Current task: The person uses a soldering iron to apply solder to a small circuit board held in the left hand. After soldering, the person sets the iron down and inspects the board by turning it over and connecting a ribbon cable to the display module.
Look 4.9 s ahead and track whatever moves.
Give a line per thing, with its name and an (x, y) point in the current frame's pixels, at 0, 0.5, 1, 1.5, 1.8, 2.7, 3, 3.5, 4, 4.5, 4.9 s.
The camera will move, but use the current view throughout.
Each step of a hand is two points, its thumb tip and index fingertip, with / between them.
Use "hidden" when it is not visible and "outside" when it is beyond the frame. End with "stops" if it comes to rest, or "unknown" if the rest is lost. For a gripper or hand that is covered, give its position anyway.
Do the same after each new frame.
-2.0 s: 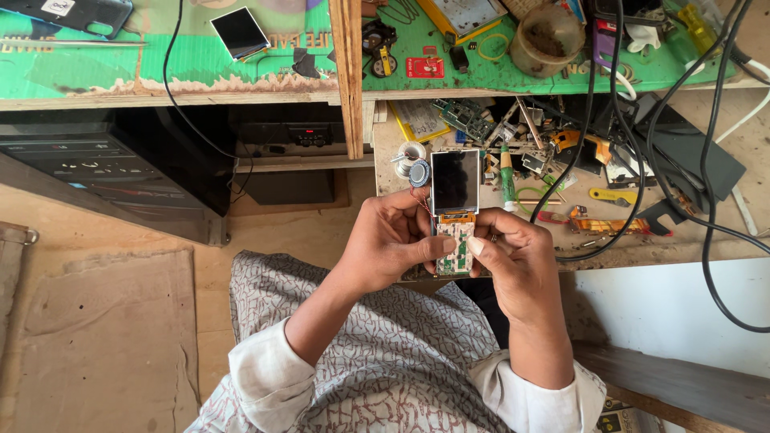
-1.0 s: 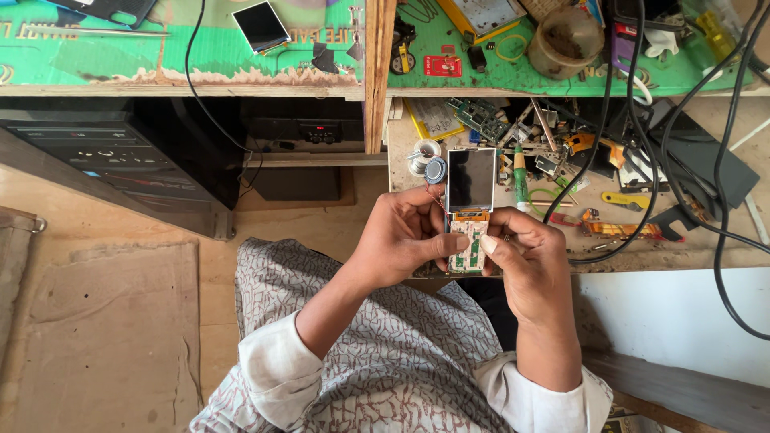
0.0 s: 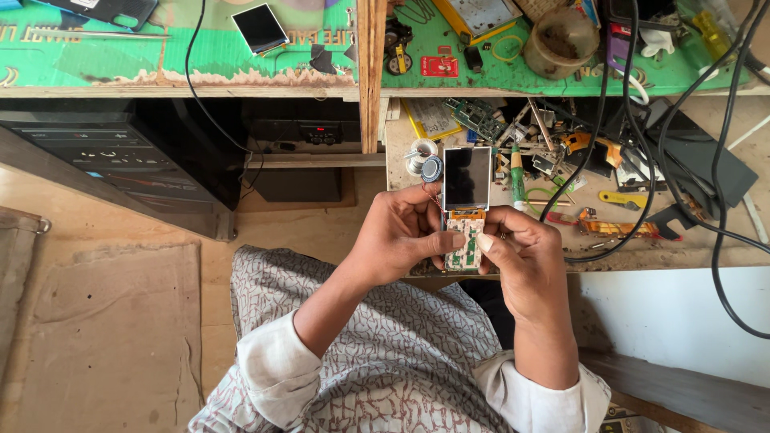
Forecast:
phone circuit board with attached display: (466, 212) (465, 211) (463, 209) (465, 207) (473, 219) (462, 242) (459, 236) (460, 232) (462, 231) (462, 233) (472, 219)
left hand: (461, 241)/(467, 200) (461, 240)/(467, 197) (459, 239)/(465, 190) (456, 219)/(467, 188) (451, 220)/(468, 211) (439, 268)/(438, 226) (435, 267)/(434, 227) (438, 262)/(437, 228) (436, 258)/(431, 227) (439, 256)/(432, 229) (449, 251)/(445, 216)
right hand: (486, 236)/(474, 222) (486, 236)/(474, 222) (484, 235)/(475, 219) (478, 244)/(478, 231) (478, 242)/(483, 236) (467, 265)/(466, 244) (470, 263)/(464, 237) (471, 258)/(467, 239) (464, 257)/(468, 235) (465, 254)/(472, 243) (480, 243)/(481, 228)

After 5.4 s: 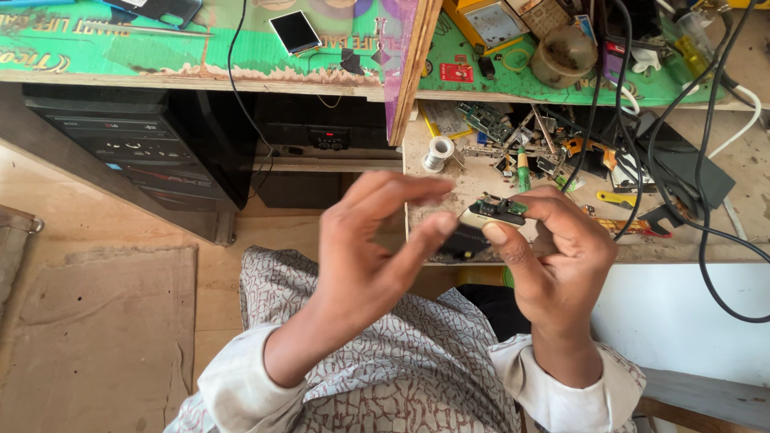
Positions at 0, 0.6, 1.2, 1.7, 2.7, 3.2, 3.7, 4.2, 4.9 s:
phone circuit board with attached display: (498, 209) (468, 218) (479, 193) stops
left hand: (446, 219)/(439, 195) (451, 230)/(462, 225) (471, 221)/(472, 210) (478, 223)/(478, 210) (473, 225)/(475, 210) (472, 224)/(469, 215) (473, 226)/(467, 226) (475, 227)/(472, 221) (476, 225)/(470, 217)
right hand: (492, 225)/(507, 210) (462, 244)/(464, 243) (514, 228)/(519, 196) (501, 219)/(492, 200) (495, 221)/(485, 202) stops

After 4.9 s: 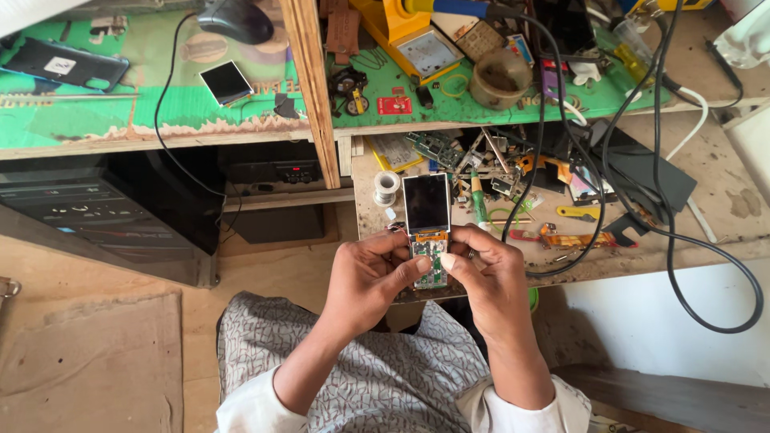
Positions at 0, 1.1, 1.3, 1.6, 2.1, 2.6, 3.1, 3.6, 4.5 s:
left hand: (426, 263)/(422, 254) (425, 264)/(423, 251) (425, 264)/(419, 255) (425, 264)/(421, 258) (424, 265)/(422, 256) (425, 264)/(423, 252) (426, 262)/(424, 248) (425, 263)/(424, 249) (428, 263)/(429, 238)
right hand: (446, 258)/(439, 240) (448, 256)/(441, 237) (447, 257)/(441, 237) (447, 257)/(439, 237) (446, 257)/(438, 240) (447, 256)/(440, 237) (447, 255)/(440, 236) (447, 254)/(440, 236) (456, 247)/(445, 218)

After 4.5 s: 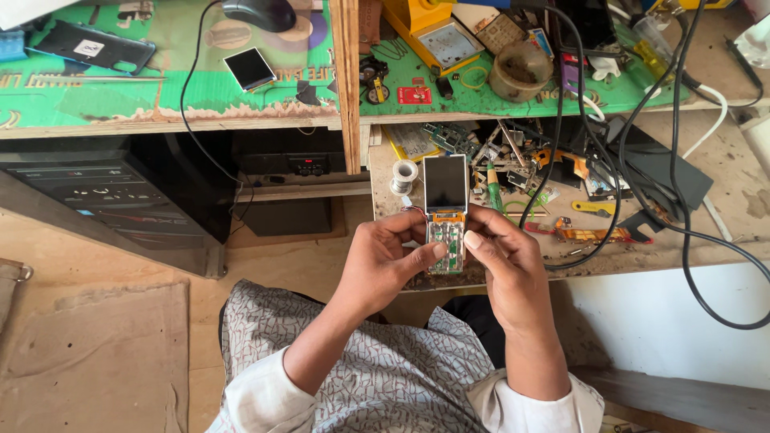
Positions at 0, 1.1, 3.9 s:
phone circuit board with attached display: (445, 214) (435, 221) (466, 229)
left hand: (444, 251)/(445, 227) (424, 237)/(433, 207) unknown
right hand: (472, 236)/(460, 208) (445, 263)/(445, 247) (489, 204)/(496, 190)

